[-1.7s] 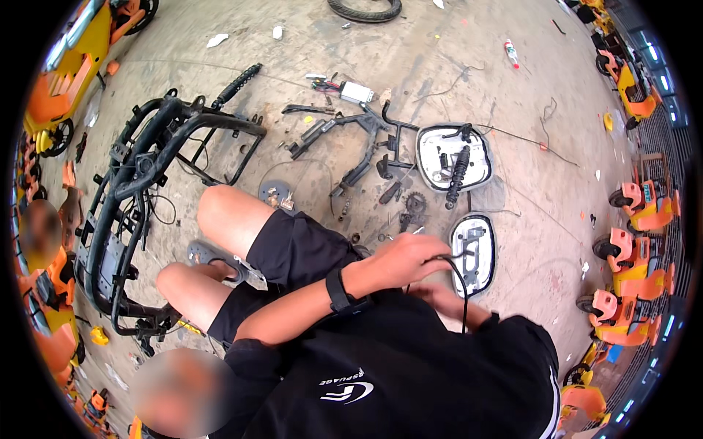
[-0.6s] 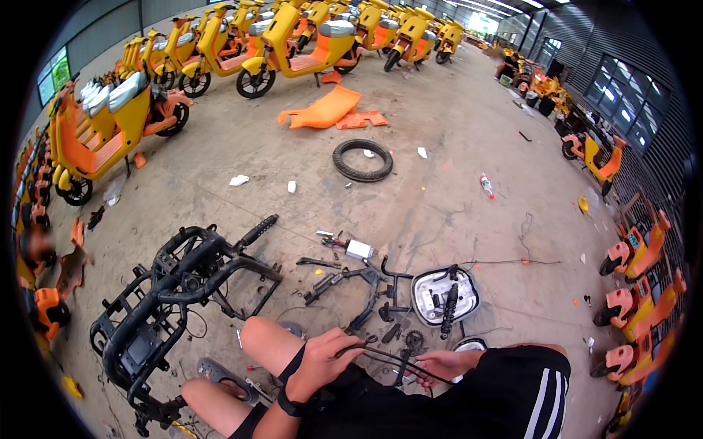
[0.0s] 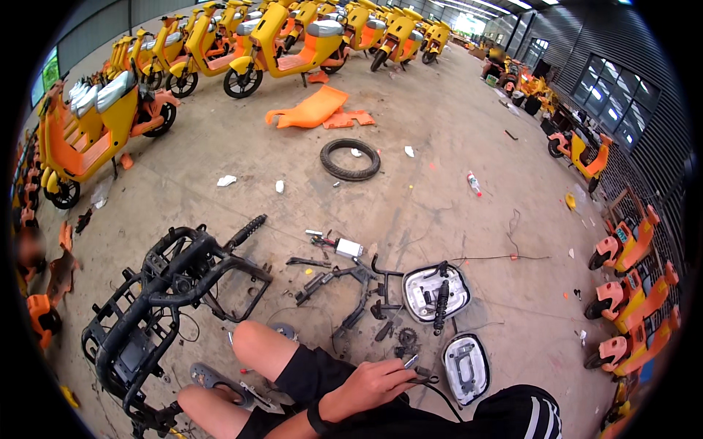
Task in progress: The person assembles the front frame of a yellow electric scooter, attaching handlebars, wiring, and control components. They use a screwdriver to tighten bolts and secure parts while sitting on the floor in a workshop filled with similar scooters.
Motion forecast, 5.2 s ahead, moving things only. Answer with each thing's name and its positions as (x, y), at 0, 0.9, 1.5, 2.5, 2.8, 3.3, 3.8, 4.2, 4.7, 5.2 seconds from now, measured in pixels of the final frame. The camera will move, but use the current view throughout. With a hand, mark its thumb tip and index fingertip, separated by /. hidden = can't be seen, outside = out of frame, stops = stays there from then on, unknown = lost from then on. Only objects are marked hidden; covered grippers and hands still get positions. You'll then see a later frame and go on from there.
dark metal wrench: (411, 361) hidden hidden (287, 335) (286, 336) (285, 341) (281, 344) stops
left hand: (412, 383)/(414, 374) (424, 391)/(423, 383) (415, 385)/(411, 376) (296, 342)/(295, 338) (294, 342)/(293, 339) (295, 347)/(294, 342) (289, 349)/(288, 346) stops
right hand: (404, 371)/(395, 379) (384, 358)/(374, 366) (354, 348)/(345, 356) (267, 345)/(263, 353) (262, 347)/(258, 354) (266, 351)/(262, 359) (261, 354)/(258, 361) (258, 354)/(255, 360) (274, 360)/(271, 367) (304, 370)/(302, 377)

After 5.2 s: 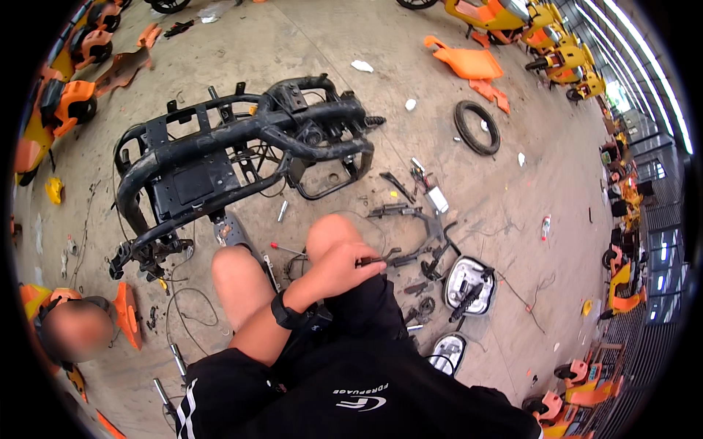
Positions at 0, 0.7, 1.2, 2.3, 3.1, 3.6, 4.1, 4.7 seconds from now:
dark metal wrench: (379, 258) (319, 258) (319, 218) (321, 87) (309, 96) (313, 97) (318, 98) (318, 106)
left hand: (383, 268)/(380, 261) (330, 264)/(329, 263) (319, 228)/(332, 222) (327, 194)/(334, 193) (319, 194)/(328, 195) (296, 208)/(307, 208) (299, 215)/(309, 217) (294, 215)/(305, 217)
right hand: (350, 283)/(340, 287) (358, 308)/(351, 313) (455, 304)/(453, 301) (326, 95)/(320, 82) (319, 103)/(310, 89) (313, 99)/(310, 87) (312, 99)/(317, 91) (316, 104)/(309, 96)

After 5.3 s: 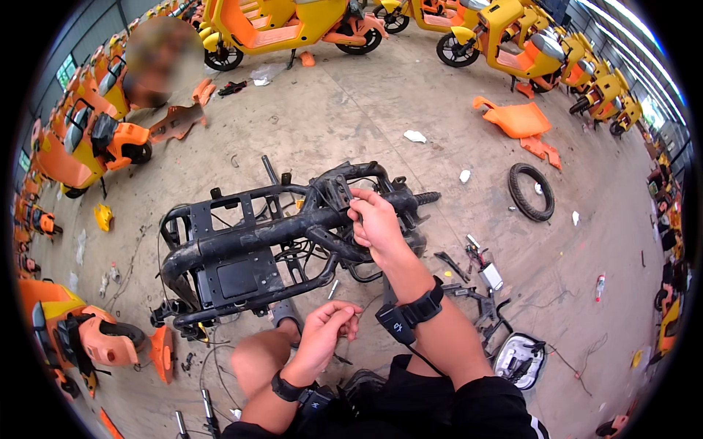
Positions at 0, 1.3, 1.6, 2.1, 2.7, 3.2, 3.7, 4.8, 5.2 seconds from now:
dark metal wrench: (354, 205) (356, 195) (355, 196) (358, 204) (352, 196) (348, 200) (345, 202) (360, 209) (386, 171)
left hand: (348, 309)/(359, 312) (316, 305)/(323, 307) (293, 286)/(303, 286) (299, 278)/(308, 284) (293, 272)/(297, 268) (292, 271)/(298, 266) (291, 272)/(298, 267) (311, 270)/(317, 271) (319, 271)/(326, 274)
right hand: (355, 201)/(350, 193) (356, 187)/(358, 203) (357, 190)/(357, 205) (361, 198)/(357, 211) (354, 191)/(351, 206) (351, 192)/(344, 207) (353, 193)/(345, 204) (364, 195)/(354, 204) (386, 176)/(376, 187)

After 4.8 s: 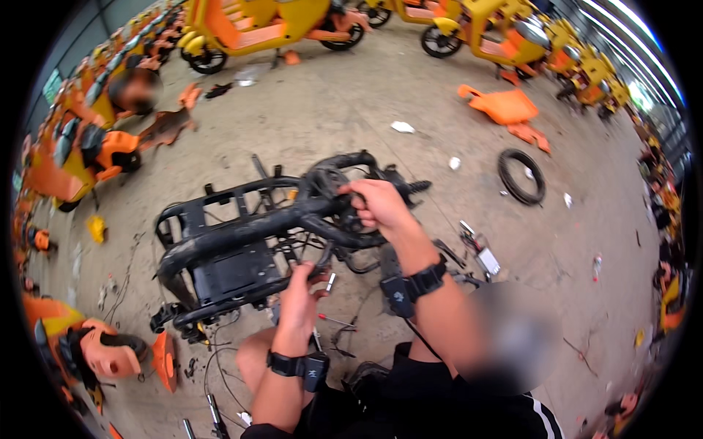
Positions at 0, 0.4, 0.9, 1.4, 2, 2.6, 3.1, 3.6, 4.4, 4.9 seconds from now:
dark metal wrench: (351, 198) (374, 157) (362, 190) (354, 205) (364, 208) (343, 166) (349, 165) (360, 180) (359, 179) (336, 183)
left hand: (307, 263)/(313, 264) (315, 263)/(323, 265) (313, 262)/(321, 266) (314, 261)/(319, 268) (315, 261)/(319, 269) (313, 263)/(322, 273) (318, 262)/(326, 270) (315, 261)/(322, 271) (315, 261)/(323, 268) (306, 261)/(316, 269)
right hand: (354, 184)/(345, 193) (375, 162)/(366, 175) (360, 179)/(362, 194) (354, 189)/(349, 207) (355, 186)/(343, 197) (339, 177)/(345, 170) (342, 178)/(346, 172) (359, 184)/(357, 171) (367, 188)/(359, 174) (326, 190)/(320, 186)

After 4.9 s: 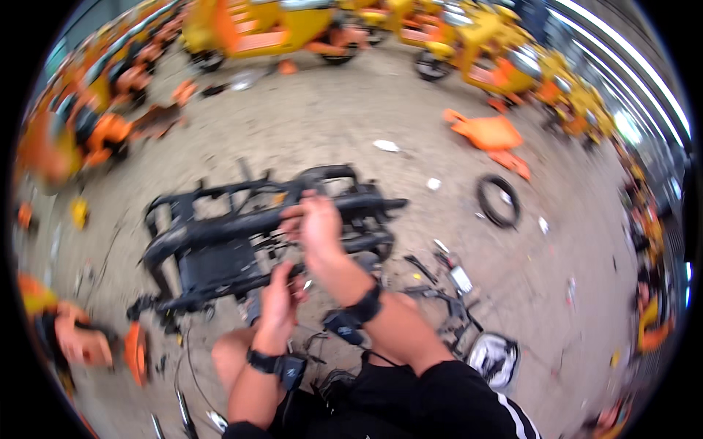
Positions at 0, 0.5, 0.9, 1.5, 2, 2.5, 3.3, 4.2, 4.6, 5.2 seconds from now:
dark metal wrench: (322, 191) (298, 193) (357, 190) (339, 181) hidden hidden hidden (341, 186) (344, 200) (332, 207)
left hand: (286, 262)/(295, 270) (278, 257)/(285, 271) (293, 260)/(301, 271) (295, 262)/(301, 272) (298, 256)/(310, 266) (303, 246)/(317, 266) (291, 260)/(299, 268) (298, 260)/(305, 269) (290, 261)/(299, 272) (296, 260)/(302, 271)
right hand: (311, 196)/(306, 192) (295, 193)/(288, 185) (360, 197)/(355, 181) (357, 193)/(339, 178) (334, 204)/(335, 179) (335, 184)/(325, 175) (347, 187)/(343, 177) (347, 189)/(346, 182) (343, 190)/(346, 207) (342, 198)/(334, 209)

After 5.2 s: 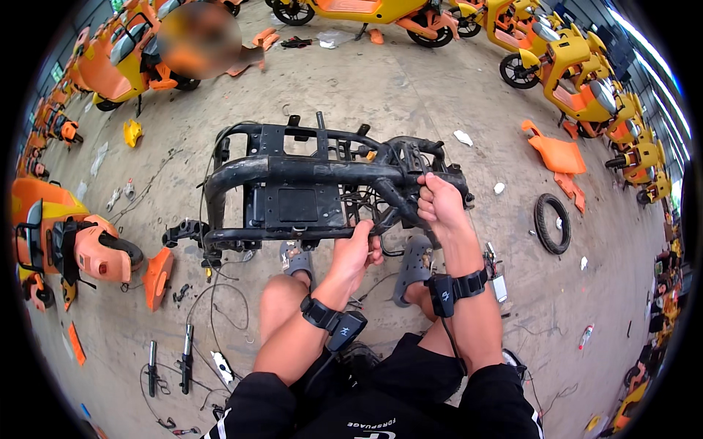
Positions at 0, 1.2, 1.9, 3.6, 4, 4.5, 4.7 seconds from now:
dark metal wrench: (418, 179) (434, 171) (429, 162) (421, 160) (417, 162) (438, 162) (431, 158)
left hand: (370, 221)/(373, 233) (363, 220)/(368, 232) (365, 222)/(369, 233) (355, 219)/(357, 232) (357, 219)/(360, 231) (369, 226)/(372, 235) (372, 225)/(375, 233)
right hand: (430, 173)/(420, 182) (440, 173)/(435, 171) (435, 164)/(433, 163) (422, 163)/(425, 178) (423, 163)/(428, 177) (440, 160)/(442, 170) (433, 158)/(440, 164)

